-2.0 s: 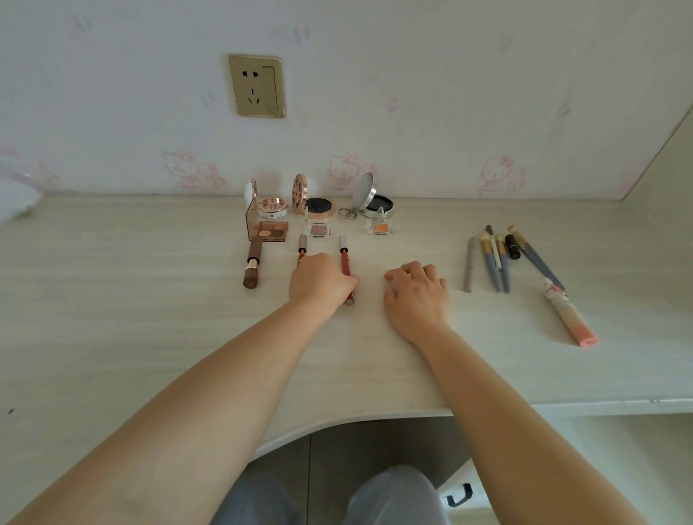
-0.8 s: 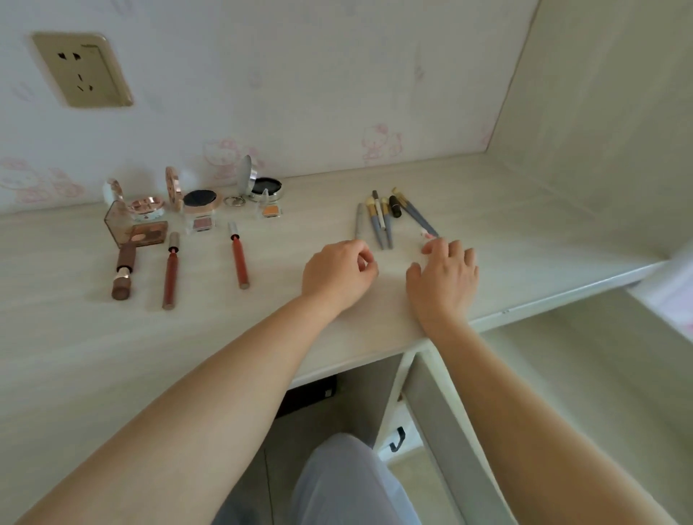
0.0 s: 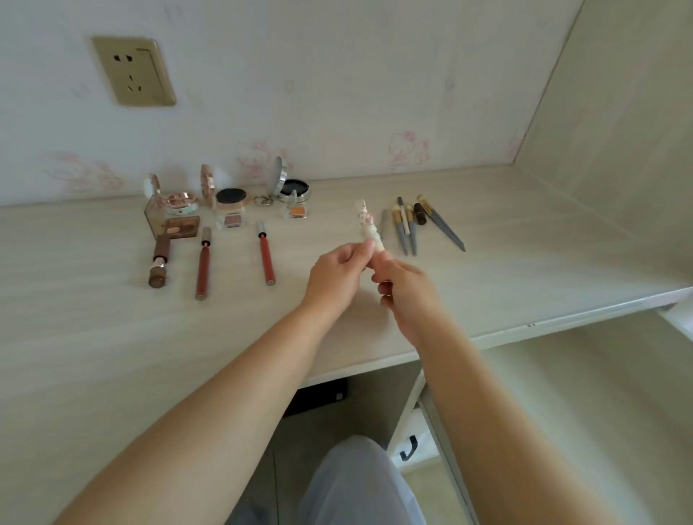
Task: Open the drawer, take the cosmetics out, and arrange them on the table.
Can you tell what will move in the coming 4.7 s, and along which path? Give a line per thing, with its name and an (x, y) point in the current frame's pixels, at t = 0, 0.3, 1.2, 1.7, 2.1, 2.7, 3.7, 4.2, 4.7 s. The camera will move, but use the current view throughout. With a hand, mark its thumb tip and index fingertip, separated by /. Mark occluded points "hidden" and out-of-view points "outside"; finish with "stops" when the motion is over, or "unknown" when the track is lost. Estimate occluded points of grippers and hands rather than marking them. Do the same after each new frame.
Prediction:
peach lip tint with white figurine cap: (375, 240) (278, 267) (227, 265) (232, 263) (233, 262) (244, 264) (303, 247) (299, 248) (297, 250)
red Colorkey lip gloss with silver cap: (265, 254) (265, 254) (265, 254) (265, 254) (265, 254) (265, 254) (231, 236) (239, 240) (243, 239)
left hand: (375, 235)/(385, 251) (272, 247)/(295, 248) (220, 244)/(231, 245) (226, 241)/(234, 243) (221, 235)/(224, 241) (231, 232)/(231, 239) (260, 260)/(256, 251) (263, 264)/(259, 252) (265, 265)/(263, 253)
right hand: (382, 252)/(366, 264) (294, 274)/(272, 292) (252, 263)/(229, 293) (252, 271)/(242, 277) (258, 274)/(246, 270) (265, 275)/(266, 265) (311, 250)/(319, 258) (308, 259)/(317, 257) (304, 261)/(320, 260)

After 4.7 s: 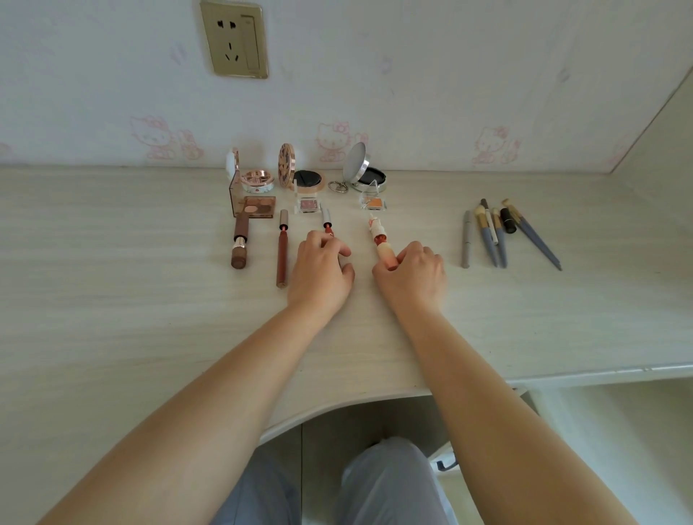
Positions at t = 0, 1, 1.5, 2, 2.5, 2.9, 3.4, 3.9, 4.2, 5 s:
black lipstick: (507, 220) (507, 220) (507, 220) (514, 216) (460, 219) (406, 235) (366, 252) (383, 248) (418, 233) (421, 241)
left hand: (347, 258)/(345, 244) (428, 231)/(429, 216) (478, 219)/(478, 210) (468, 213)/(472, 210) (453, 198)/(468, 202) (398, 209)/(414, 222) (353, 224)/(370, 236) (371, 210)/(382, 227) (412, 200)/(410, 198) (420, 222)/(411, 223)
right hand: (388, 260)/(403, 260) (486, 235)/(472, 238) (528, 227)/(530, 231) (520, 220)/(526, 225) (458, 230)/(449, 230) (413, 244)/(396, 248) (379, 256)/(366, 256) (381, 259)/(379, 255) (412, 239)/(416, 234) (420, 244)/(426, 245)

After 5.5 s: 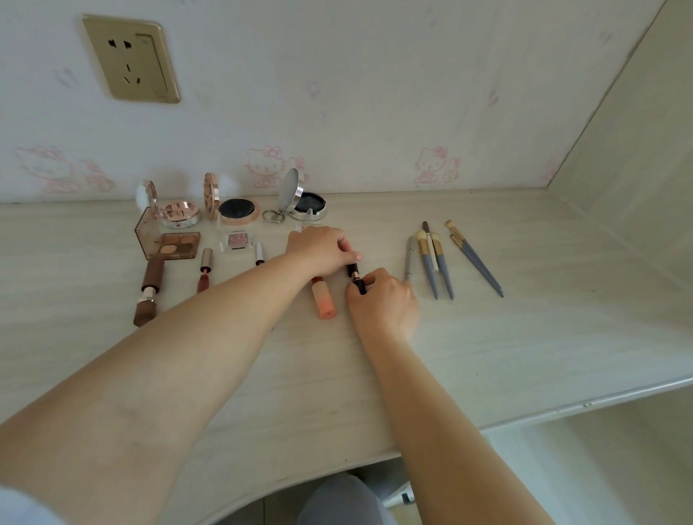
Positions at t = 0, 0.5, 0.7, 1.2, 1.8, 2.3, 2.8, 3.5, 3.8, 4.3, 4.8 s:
white makeup pencil with dark cap: (431, 247) (431, 247) (431, 247) (430, 240) (419, 235) (348, 313) (306, 348) (306, 342) (303, 345) (342, 332) (372, 276)
left hand: (361, 250)/(348, 251) (350, 228)/(340, 234) (360, 222)/(357, 226) (420, 237)/(422, 230) (401, 230)/(405, 217) (325, 314)/(311, 307) (280, 347)/(254, 386) (303, 337)/(283, 374) (304, 342)/(289, 374) (309, 318)/(312, 316) (351, 235)/(354, 232)
right hand: (358, 279)/(366, 278) (378, 264)/(385, 262) (433, 259)/(425, 262) (436, 246)/(443, 253) (444, 249)/(443, 254) (377, 283)/(368, 307) (344, 311)/(333, 335) (331, 302)/(308, 322) (333, 306)/(315, 338) (377, 318)/(367, 321) (384, 301)/(385, 299)

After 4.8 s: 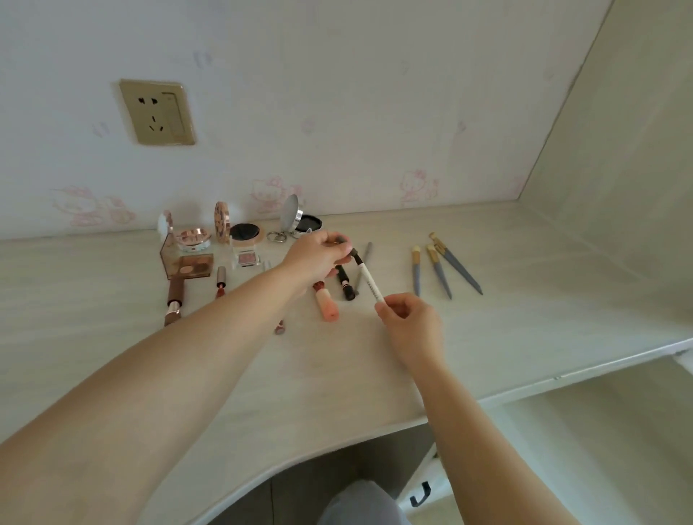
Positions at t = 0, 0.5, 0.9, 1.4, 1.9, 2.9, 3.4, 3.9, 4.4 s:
white makeup pencil with dark cap: (368, 277) (369, 257) (354, 250) (365, 264) (370, 270) (363, 272) (364, 279) stops
gray eyebrow pencil: (363, 266) (363, 266) (363, 266) (363, 266) (363, 266) (363, 266) (378, 249) (350, 275) (301, 325)
left hand: (348, 246)/(350, 243) (363, 232)/(364, 231) (356, 233)/(357, 234) (364, 246)/(361, 248) (365, 250)/(362, 248) (363, 251)/(357, 251) (346, 237)/(352, 236) (333, 275)/(325, 273) (286, 329)/(267, 334)
right hand: (379, 300)/(380, 299) (375, 277)/(376, 281) (354, 271)/(355, 284) (370, 273)/(377, 284) (376, 280)/(382, 282) (368, 280)/(380, 287) (398, 256)/(406, 254) (376, 276)/(366, 274) (324, 319)/(319, 317)

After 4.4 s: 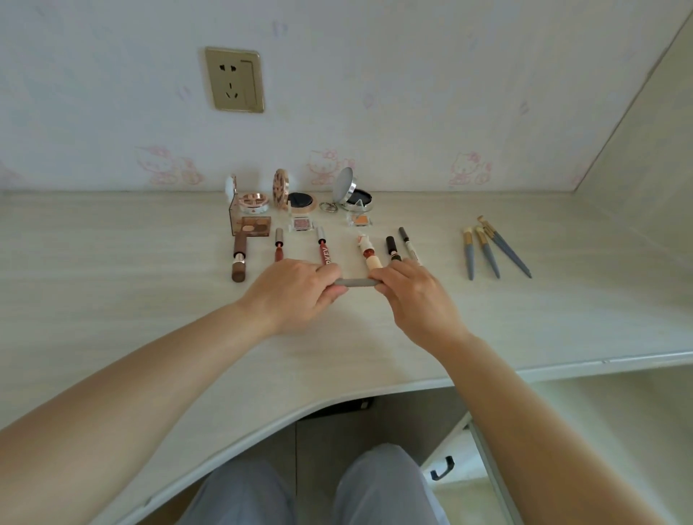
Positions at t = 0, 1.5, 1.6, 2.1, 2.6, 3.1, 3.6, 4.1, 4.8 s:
gray eyebrow pencil: (356, 283) (355, 294) (355, 293) (354, 290) (385, 267) (452, 248) (451, 249) (449, 252) (442, 249)
left hand: (344, 283)/(324, 288) (343, 285)/(331, 298) (345, 283)/(332, 295) (342, 280)/(329, 292) (354, 255)/(356, 260) (428, 242)/(428, 239) (435, 243)/(440, 240) (427, 238)/(434, 240) (427, 234)/(437, 228)
right hand: (379, 278)/(371, 278) (373, 289)/(376, 297) (376, 287)/(378, 293) (368, 284)/(373, 285) (404, 272)/(399, 266) (462, 268)/(458, 265) (459, 264)/(457, 266) (461, 271)/(464, 271) (463, 264)/(469, 269)

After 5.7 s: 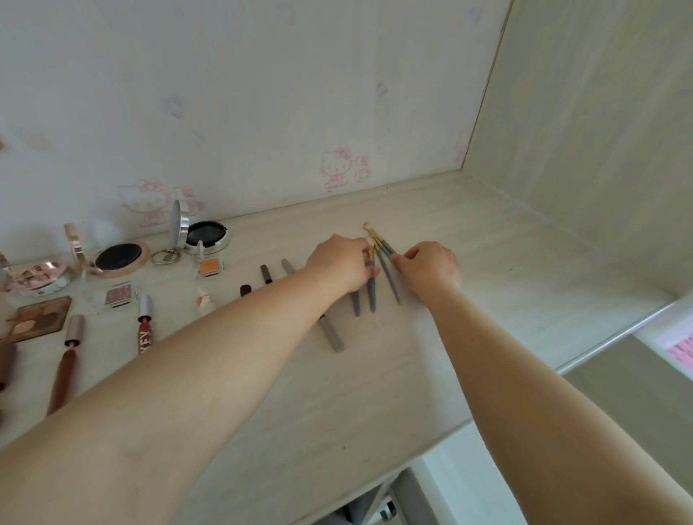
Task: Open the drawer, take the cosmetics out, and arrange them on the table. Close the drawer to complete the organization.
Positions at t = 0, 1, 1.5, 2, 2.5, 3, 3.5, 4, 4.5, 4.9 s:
wide gray-handled makeup brush: (355, 294) (364, 298) (367, 302) (369, 304) (363, 305) (364, 307) (341, 258) stops
wide gray-handled makeup brush: (370, 280) (367, 279) (377, 279) (366, 292) (366, 294) (368, 297) (372, 303) stops
slim gray makeup brush with pale tip: hidden hidden (380, 257) (383, 255) (384, 255) (384, 253) (393, 256) (397, 263) stops
long gray makeup brush with gold ferrule: (387, 247) (397, 258) (396, 256) (397, 257) (397, 258) stops
left hand: (379, 263)/(367, 244) (368, 263)/(345, 274) (379, 275)/(373, 248) (382, 272)/(369, 257) (382, 272)/(367, 251) (384, 269)/(368, 246) (392, 281)/(387, 259) (396, 282)/(389, 258) (478, 351)/(477, 297) outside/(674, 508)
right hand: (393, 250)/(402, 264) (409, 268)/(419, 278) (399, 264)/(402, 265) (397, 263)/(404, 269) (398, 264)/(405, 273) (397, 263)/(406, 272) (410, 257)/(414, 265) (415, 256)/(423, 264) (517, 339)/(516, 325) outside

